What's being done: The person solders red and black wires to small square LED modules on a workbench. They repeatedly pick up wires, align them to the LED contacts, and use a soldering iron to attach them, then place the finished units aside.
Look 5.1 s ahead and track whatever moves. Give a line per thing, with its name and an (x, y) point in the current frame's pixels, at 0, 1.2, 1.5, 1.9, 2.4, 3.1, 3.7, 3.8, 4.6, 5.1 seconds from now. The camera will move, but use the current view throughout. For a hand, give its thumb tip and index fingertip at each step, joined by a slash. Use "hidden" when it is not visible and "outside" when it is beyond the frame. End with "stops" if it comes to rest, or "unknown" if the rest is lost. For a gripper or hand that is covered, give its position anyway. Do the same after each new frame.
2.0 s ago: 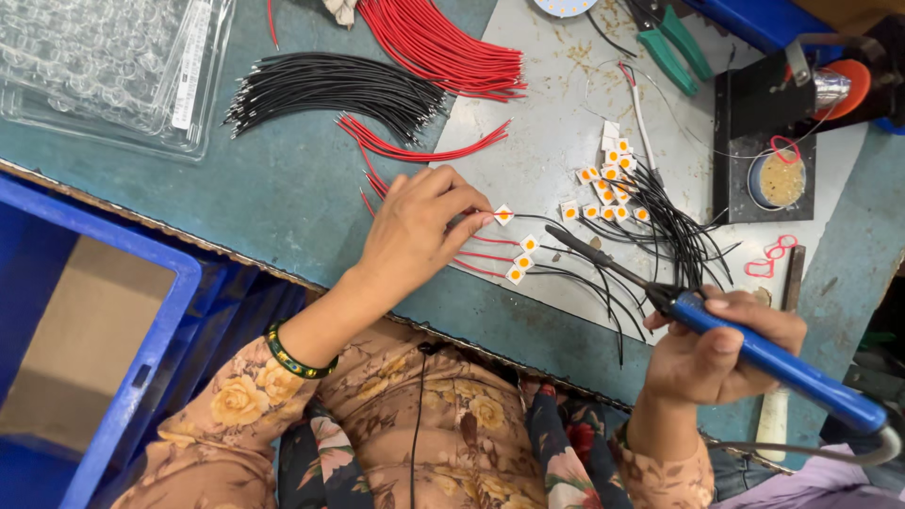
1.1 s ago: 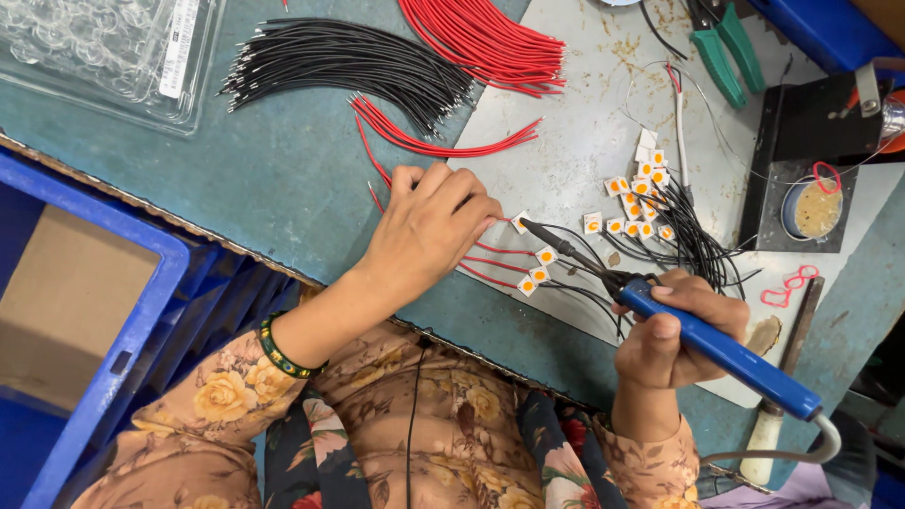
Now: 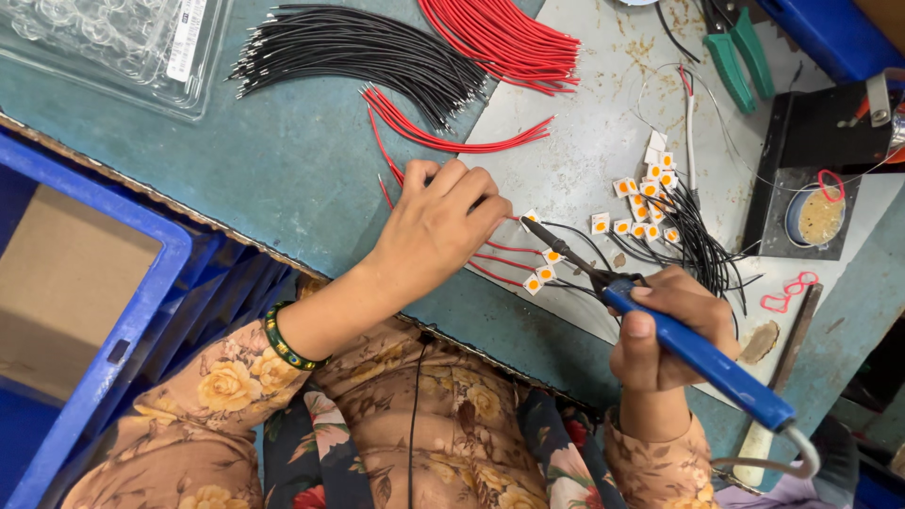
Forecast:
blue-handled soldering iron: (643, 311) (641, 306) (650, 303) (659, 308) (643, 303) (629, 311) (671, 302) (664, 302) (628, 313) (650, 308)
right hand: (640, 313)/(662, 294) (633, 302)/(655, 285) (650, 300)/(673, 288) (662, 313)/(687, 291) (644, 303)/(668, 284) (630, 309)/(655, 293) (682, 305)/(699, 288) (672, 306)/(693, 288) (622, 317)/(644, 300) (658, 315)/(682, 293)

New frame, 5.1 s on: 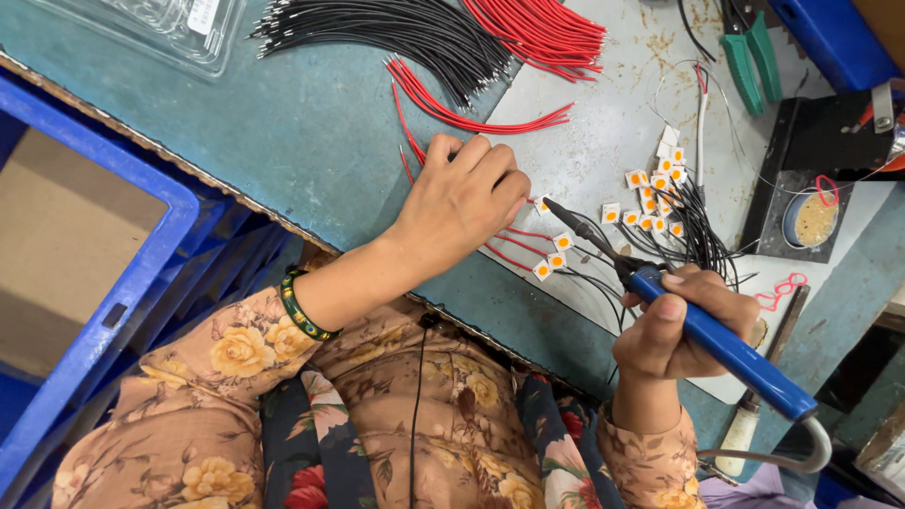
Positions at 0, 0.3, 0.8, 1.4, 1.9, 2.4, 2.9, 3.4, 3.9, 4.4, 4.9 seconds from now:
blue-handled soldering iron: (665, 298) (657, 297) (648, 285) (690, 314) (729, 323) (750, 328) (667, 313) (655, 305) (665, 292) (756, 356) (745, 411)
single red wire: (530, 199) (529, 200) (528, 200) (529, 200) (540, 205) (551, 212) (540, 198) (539, 198) (533, 200) (544, 196) (779, 244)
square LED module with black wire: (543, 204) (543, 204) (543, 204) (543, 204) (554, 207) (564, 218) (548, 202) (552, 190) stops
left hand: (517, 200)/(514, 191) (517, 199)/(514, 192) (516, 198)/(511, 191) (516, 199)/(513, 190) (531, 203)/(528, 196) (538, 211)/(541, 201) (527, 196)/(529, 190) (523, 196)/(526, 189) (524, 197)/(524, 188) (535, 200)/(540, 189) (762, 242)/(772, 232)
right hand: (674, 305)/(696, 286) (660, 302)/(684, 285) (648, 275)/(666, 271) (708, 324)/(728, 305) (779, 340)/(774, 325) (818, 364)/(800, 340) (679, 326)/(693, 303) (661, 316)/(678, 296) (683, 296)/(691, 286) (817, 394)/(795, 366) (782, 452)/(764, 422)

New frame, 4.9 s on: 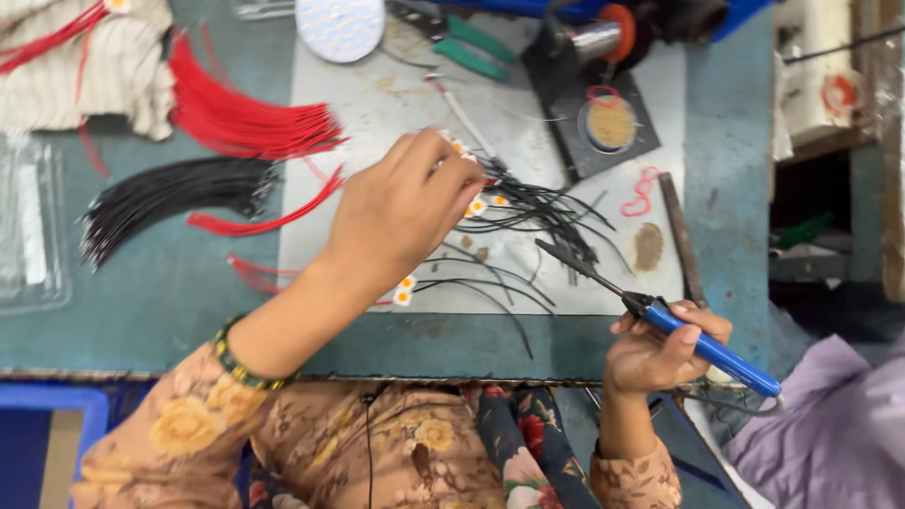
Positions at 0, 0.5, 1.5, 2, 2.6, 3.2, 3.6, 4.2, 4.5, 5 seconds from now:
blue-handled soldering iron: (655, 314) (719, 346) (744, 339) (647, 174) (599, 116) (591, 118) (594, 121) (607, 128) (601, 132) (577, 105)
single red wire: (484, 184) (561, 41) (428, 147) (349, 209) stops
left hand: (475, 190)/(466, 181) (636, 109)/(633, 103) (516, 120)/(508, 103) (355, 214)/(350, 202) (349, 213)/(344, 203) (349, 211)/(343, 201) (350, 212)/(345, 205) stops
right hand: (695, 333)/(685, 313) (765, 372)/(744, 347) (796, 364)/(766, 341) (691, 181)/(684, 176) (612, 110)/(620, 115) (597, 107)/(609, 109) (604, 111)/(614, 112) (617, 123)/(628, 122) (606, 126)/(621, 122) (565, 91)/(583, 98)

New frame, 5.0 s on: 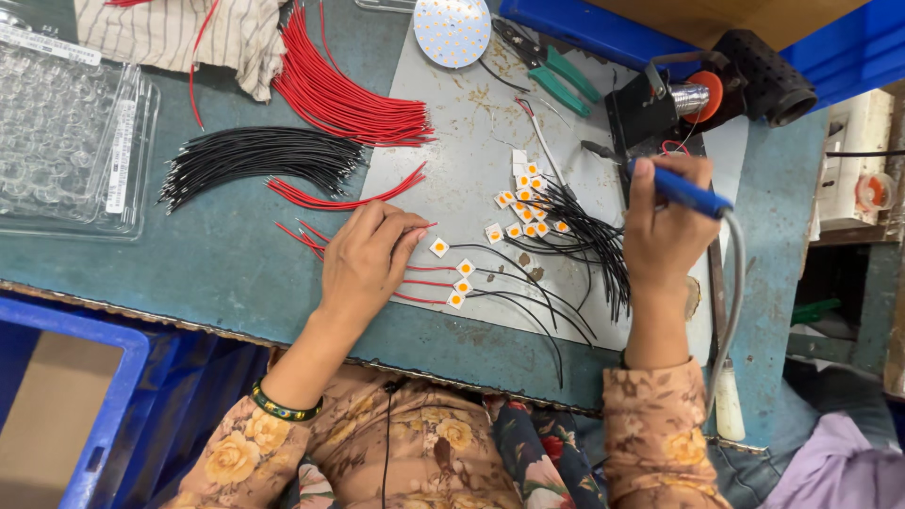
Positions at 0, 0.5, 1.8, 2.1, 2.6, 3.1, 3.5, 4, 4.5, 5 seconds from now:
blue-handled soldering iron: (651, 173) (692, 183) (687, 184) (701, 234) (574, 288) (544, 285) (537, 283) stops
single red wire: (420, 226) (421, 226) (424, 228) (421, 237) (423, 249) stops
left hand: (420, 233)/(417, 225) (419, 232)/(418, 225) (425, 234)/(421, 225) (422, 243)/(416, 235) (423, 255)/(416, 248) (421, 254)/(416, 249) stops
right hand: (643, 159)/(656, 168) (708, 178)/(712, 182) (713, 181)/(707, 185) (758, 241)/(726, 236) (582, 298)/(602, 270) (540, 293)/(560, 267) (532, 288)/(553, 264) (525, 288)/(545, 266) (535, 290)/(558, 262) (527, 285)/(547, 264)

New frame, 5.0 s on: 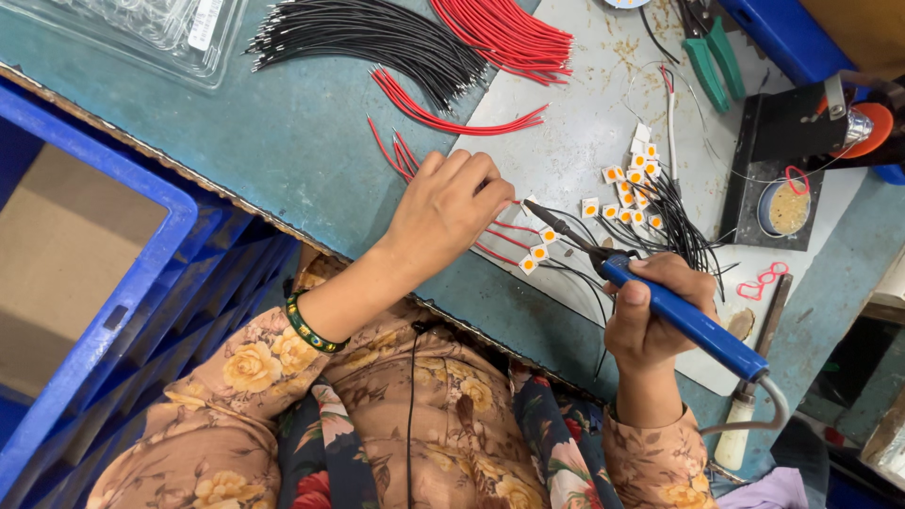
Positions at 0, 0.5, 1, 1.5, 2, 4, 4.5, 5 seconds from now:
blue-handled soldering iron: (635, 281) (628, 278) (640, 280) (623, 279) (672, 295) (817, 357) (809, 349) (813, 359)
bunch of LED modules with red and black wires: (539, 252) (539, 252) (539, 252) (539, 252) (539, 252) (571, 146) hidden hidden
left hand: (503, 202)/(504, 198) (503, 203)/(500, 196) (496, 200)/(500, 197) (499, 203)/(500, 198) (498, 202)/(499, 198) (501, 79)/(520, 79) unknown
right hand: (632, 286)/(653, 268) (621, 279)/(640, 266) (639, 282)/(661, 265) (609, 277)/(635, 266) (683, 307)/(705, 285) (861, 403)/(819, 373) (854, 397)/(813, 358) (862, 403)/(818, 369)

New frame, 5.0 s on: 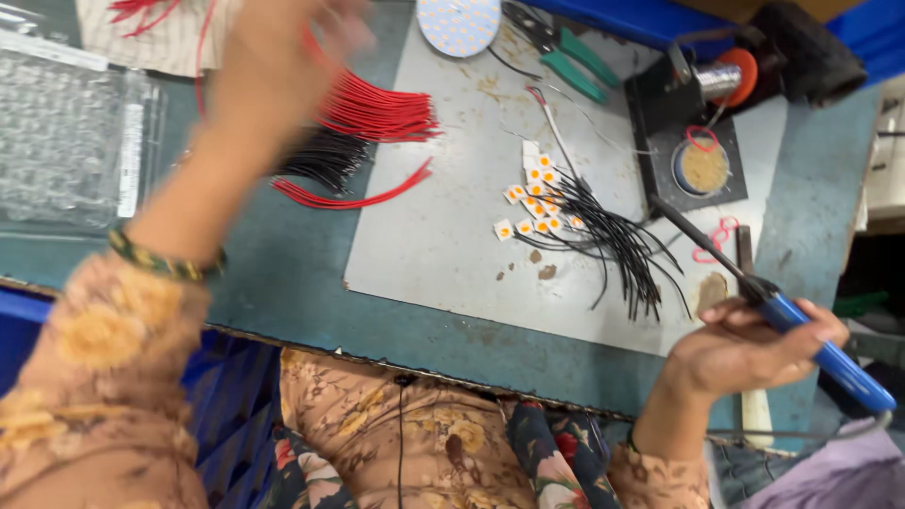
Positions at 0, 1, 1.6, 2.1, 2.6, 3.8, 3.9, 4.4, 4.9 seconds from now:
blue-handled soldering iron: (772, 304) (732, 314) (746, 318) (718, 297) (732, 308) (730, 327) (737, 330) (745, 354) (731, 327)
square LED module with black wire: (503, 229) (503, 229) (500, 259) (491, 270) (482, 281) (483, 301) (481, 304) stops
square LED module with black wire: hidden hidden hidden hidden hidden hidden hidden (469, 290) (461, 262)
square LED module with black wire: (525, 226) (525, 226) (525, 226) (514, 256) (499, 243) stops
right hand: (831, 336)/(787, 313) (787, 346)/(754, 320) (806, 354)/(768, 326) (769, 328)/(740, 304) (787, 345)/(753, 317) (792, 364)/(755, 332) (797, 370)/(759, 336) (811, 397)/(773, 359) (789, 364)/(755, 332)

